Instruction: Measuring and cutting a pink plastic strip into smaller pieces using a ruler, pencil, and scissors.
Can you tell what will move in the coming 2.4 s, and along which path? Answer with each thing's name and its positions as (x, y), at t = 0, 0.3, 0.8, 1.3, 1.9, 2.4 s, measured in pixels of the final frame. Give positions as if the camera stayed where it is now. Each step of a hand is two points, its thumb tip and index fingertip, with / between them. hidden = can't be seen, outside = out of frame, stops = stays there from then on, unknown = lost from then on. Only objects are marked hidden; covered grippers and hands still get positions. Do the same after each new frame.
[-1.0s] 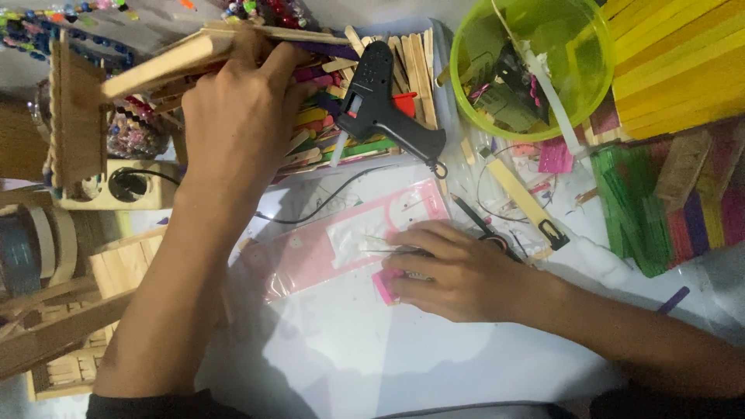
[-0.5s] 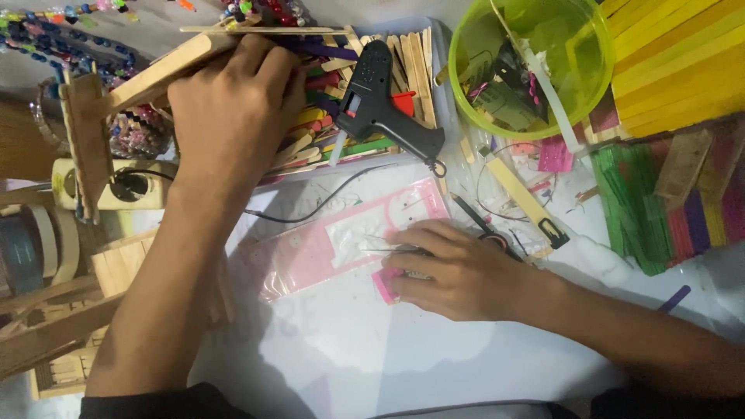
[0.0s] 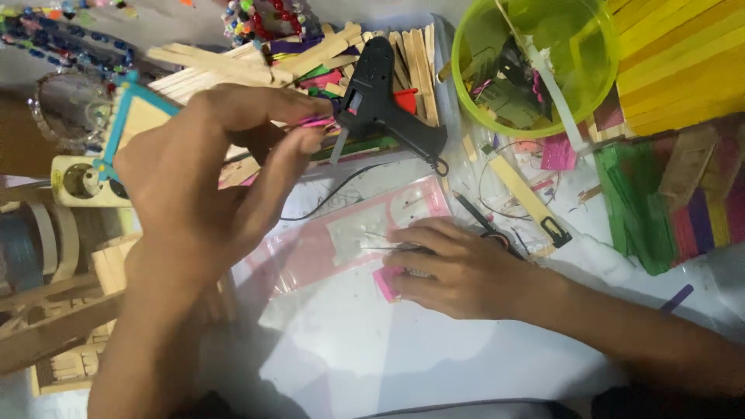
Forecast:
pink craft stick: (317, 120) (297, 246) (383, 235) (292, 212) (351, 245) (367, 247)
pink craft stick: hidden hidden hidden (309, 202) (384, 213) (481, 192)
green craft stick: hidden hidden hidden (409, 235) (338, 91) (334, 93)
left hand: (309, 117)/(296, 107) (286, 230)/(276, 219) (362, 224)/(341, 209) (216, 208)/(198, 192) (257, 361)/(303, 333) (304, 316)/(328, 303)
right hand: (396, 283)/(404, 283) (394, 294)/(398, 272) (414, 269)/(418, 255) (431, 251)/(434, 226) (409, 219)/(419, 123) (539, 215)/(524, 196)

